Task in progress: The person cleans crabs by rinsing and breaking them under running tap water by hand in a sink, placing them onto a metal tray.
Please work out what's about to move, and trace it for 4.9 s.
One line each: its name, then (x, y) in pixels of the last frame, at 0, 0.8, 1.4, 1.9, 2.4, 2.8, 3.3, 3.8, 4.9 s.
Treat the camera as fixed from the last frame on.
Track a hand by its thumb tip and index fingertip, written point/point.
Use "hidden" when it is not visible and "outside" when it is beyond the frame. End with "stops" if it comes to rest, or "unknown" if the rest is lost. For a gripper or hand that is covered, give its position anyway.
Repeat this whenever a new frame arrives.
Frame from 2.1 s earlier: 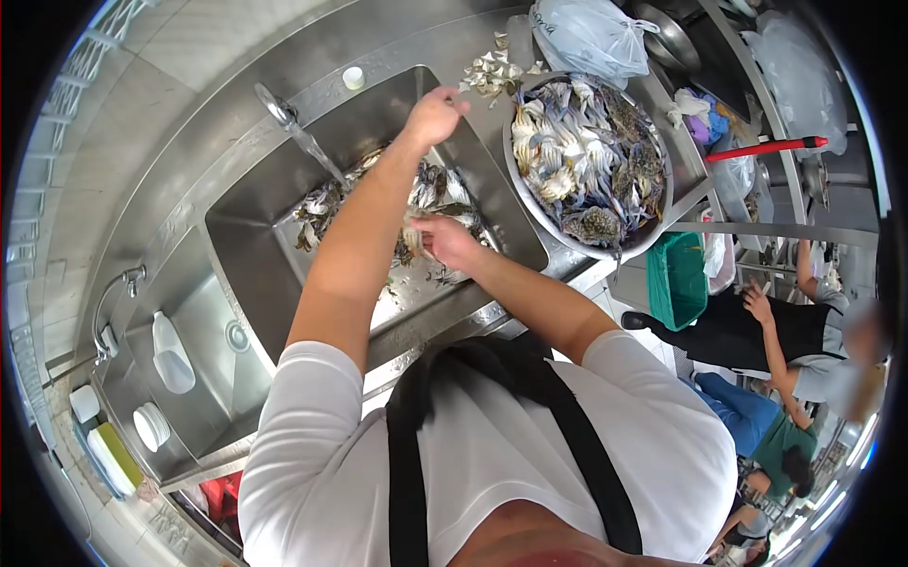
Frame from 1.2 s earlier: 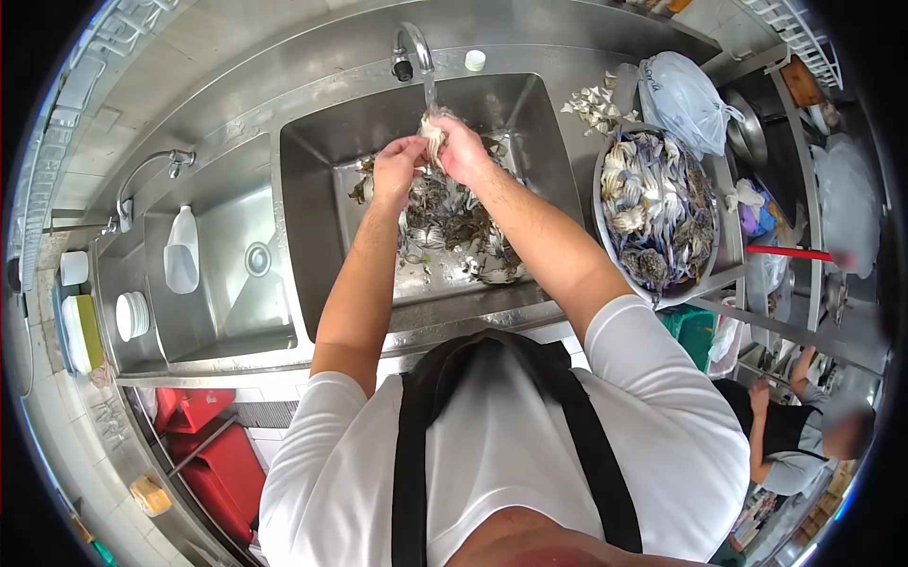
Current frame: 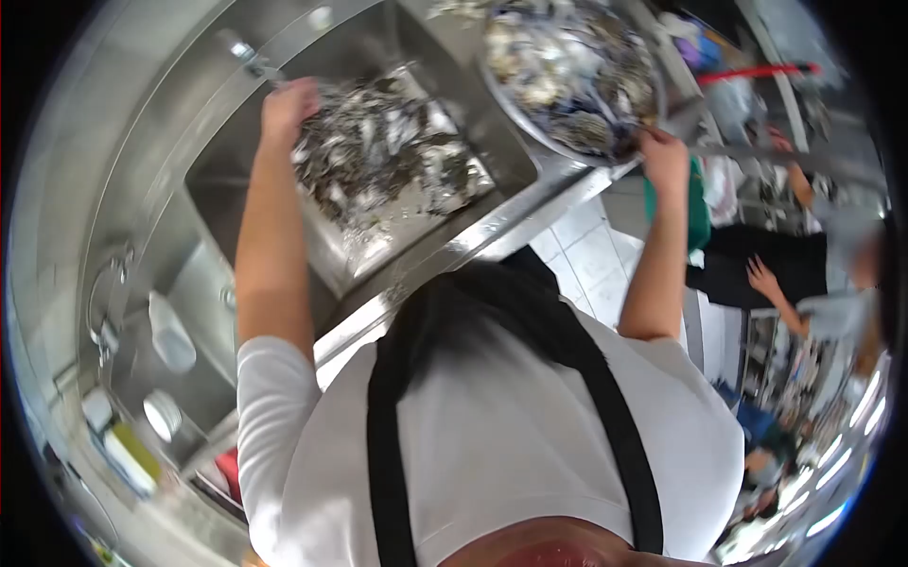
white and blue crab piece: hidden hidden (367, 190) (332, 180) (338, 154) (346, 160) (381, 183) (407, 168) (300, 92)
left hand: (309, 85)/(314, 85) (399, 178)/(390, 172) (355, 180)/(361, 173) (327, 205)/(327, 191) (341, 185)/(334, 169) (334, 186)/(334, 179) (357, 172)/(366, 171) (385, 60)/(389, 60) (281, 90)/(282, 89)
right hand: (642, 133)/(645, 132) (626, 171)/(627, 172) (413, 191)/(412, 185) (350, 180)/(340, 128) (353, 171)/(344, 166) (354, 186)/(347, 174) (385, 172)/(376, 167) (407, 152)/(404, 153) (293, 88)/(287, 88)

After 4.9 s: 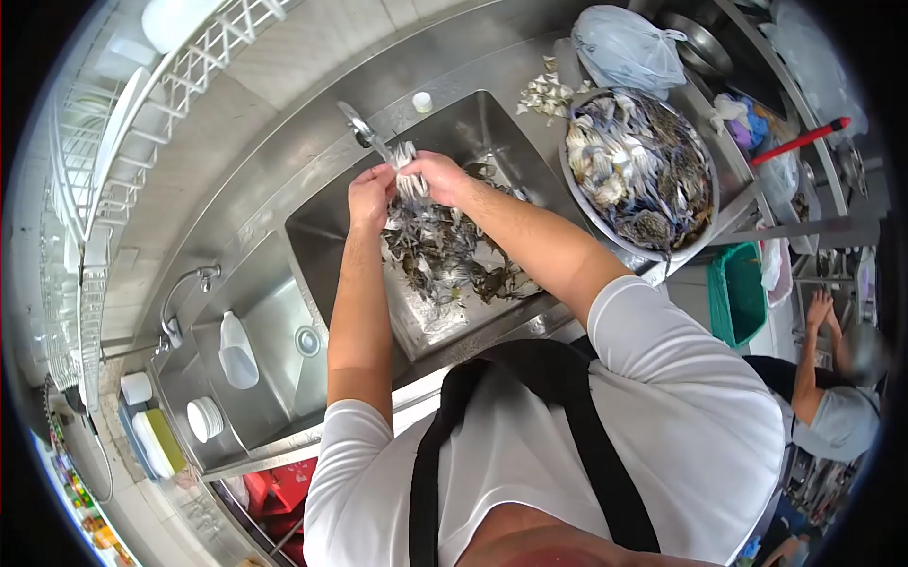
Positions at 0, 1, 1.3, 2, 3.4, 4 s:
yellowish crab piece: hidden hidden hidden (499, 280) (465, 260) (461, 265)
left hand: (391, 167)/(392, 166) (409, 165)/(414, 164) (463, 246)/(460, 246) (501, 290)/(491, 280) (441, 279)/(425, 265) (449, 278)/(437, 256)
right hand: (403, 168)/(398, 167) (661, 156)/(681, 140) (574, 215)/(576, 194) (540, 255)/(539, 241) (467, 276)/(456, 260) (462, 280)/(457, 268)

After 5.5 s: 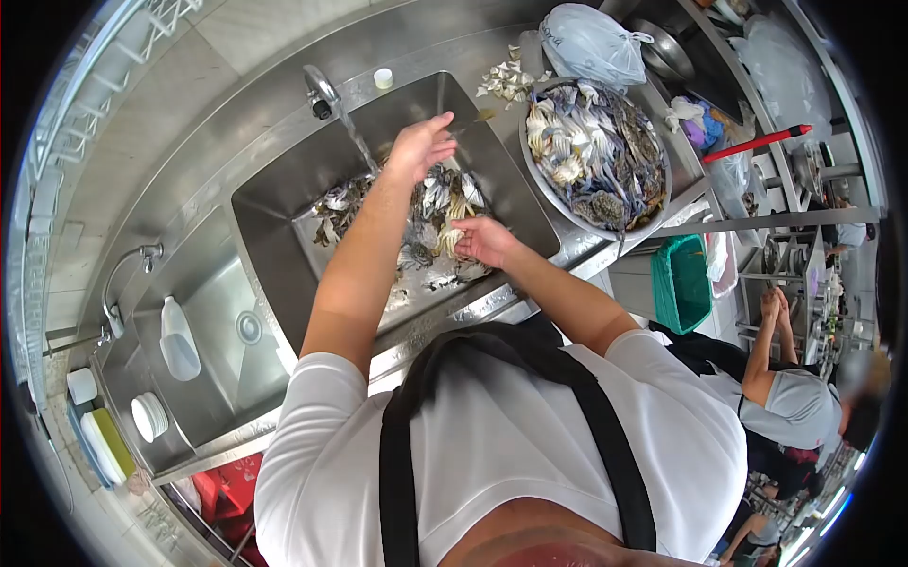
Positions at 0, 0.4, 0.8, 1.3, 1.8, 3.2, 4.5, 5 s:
yellowish crab piece: (451, 238) (400, 196) (350, 167) (357, 150) (356, 149) (352, 147) (613, 116) hidden
left hand: (439, 119)/(441, 125) (370, 101)/(371, 103) (349, 110)/(345, 113) (323, 149)/(321, 152) (326, 261)/(323, 266) (337, 225)/(338, 229) (367, 103)/(365, 115) (370, 142)/(370, 147)
right hand: (454, 222)/(450, 222) (394, 189)/(392, 190) (339, 148)/(340, 148) (347, 148)/(347, 140) (358, 150)/(349, 139) (352, 134)/(343, 136) (605, 124)/(612, 108) (501, 249)/(507, 239)

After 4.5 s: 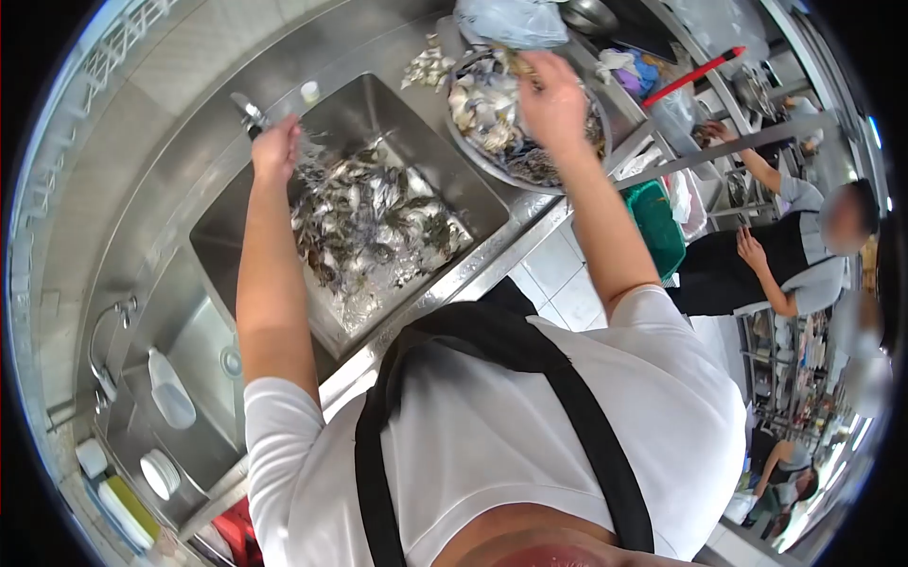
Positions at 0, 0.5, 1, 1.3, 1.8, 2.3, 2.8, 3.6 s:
white and blue crab piece: hidden hidden hidden (382, 272) (360, 227) (339, 243) (356, 234) (333, 172)
left hand: (293, 116)/(293, 128) (302, 153)/(305, 157) (362, 268)/(356, 255) (383, 278)/(370, 270) (369, 245)/(344, 231) (328, 262)/(324, 250) (343, 247)/(346, 243) (298, 145)/(298, 142)
right hand: (515, 80)/(519, 62) (441, 224)/(445, 213) (450, 240)/(454, 235) (450, 239)/(455, 235) (369, 236)/(362, 233) (350, 253)/(342, 252) (358, 241)/(355, 235) (329, 170)/(327, 167)

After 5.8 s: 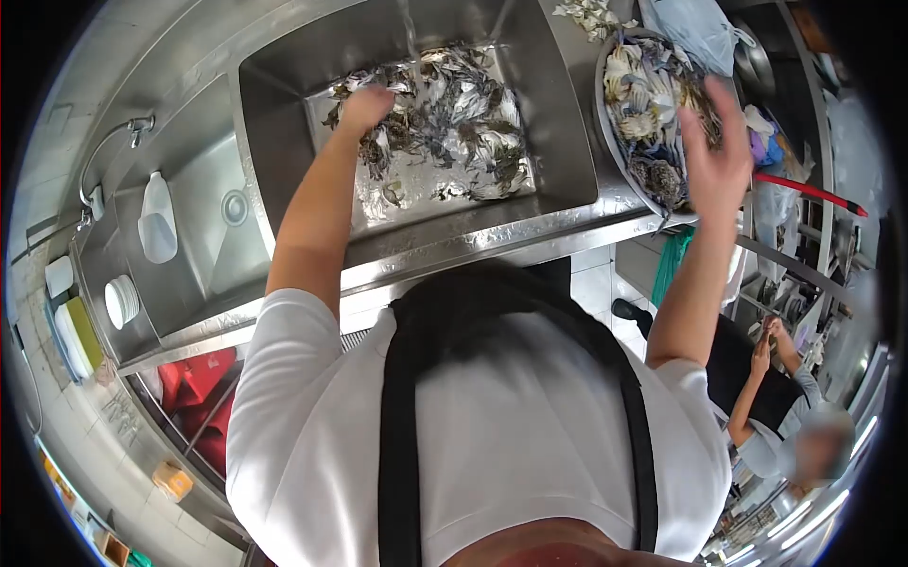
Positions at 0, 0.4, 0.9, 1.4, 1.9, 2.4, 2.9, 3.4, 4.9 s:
cream crab piece with thin legs: hidden (365, 137) (401, 137) (441, 130) (445, 119) (429, 65) (441, 35) hidden (413, 33)
left hand: (387, 104)/(384, 105) (372, 147)/(363, 149) (399, 133)/(393, 128) (416, 131)/(420, 121) (426, 126)/(428, 116) (414, 59)/(417, 58) (400, 27)/(401, 29) outside (389, 19)/(393, 20)
right hand: (676, 111)/(703, 86) (517, 178)/(522, 156) (477, 165)/(482, 154) (454, 139)/(450, 127) (456, 131)/(452, 119) (436, 58)/(426, 59) (443, 27)/(434, 27) (395, 41)/(394, 46) (417, 23)/(411, 19)

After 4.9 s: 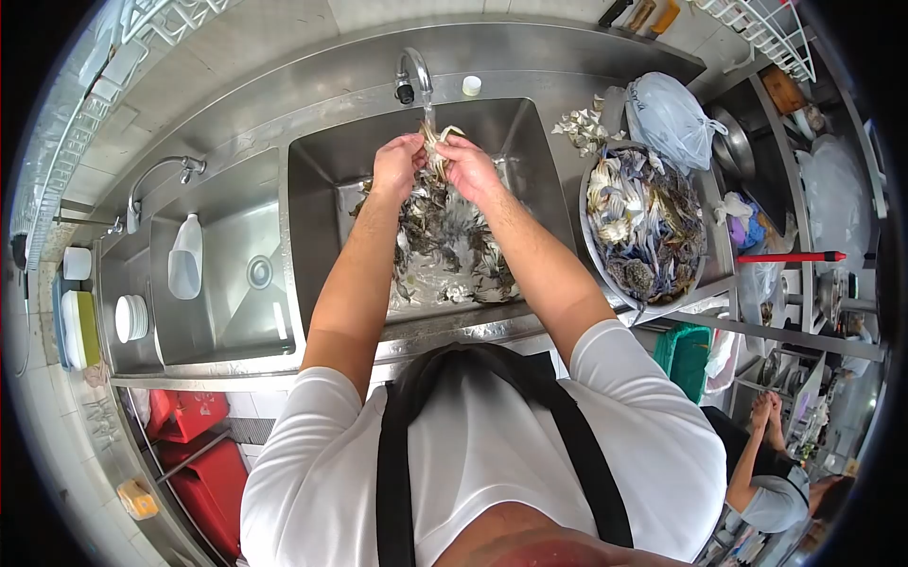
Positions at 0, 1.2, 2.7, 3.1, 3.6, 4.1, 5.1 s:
left hand: (420, 135)/(423, 137) (296, 249)/(280, 246) stops
right hand: (441, 142)/(436, 138) (426, 129)/(425, 127) (437, 149)/(433, 145) (439, 149)/(431, 146) (432, 150)/(427, 144) stops

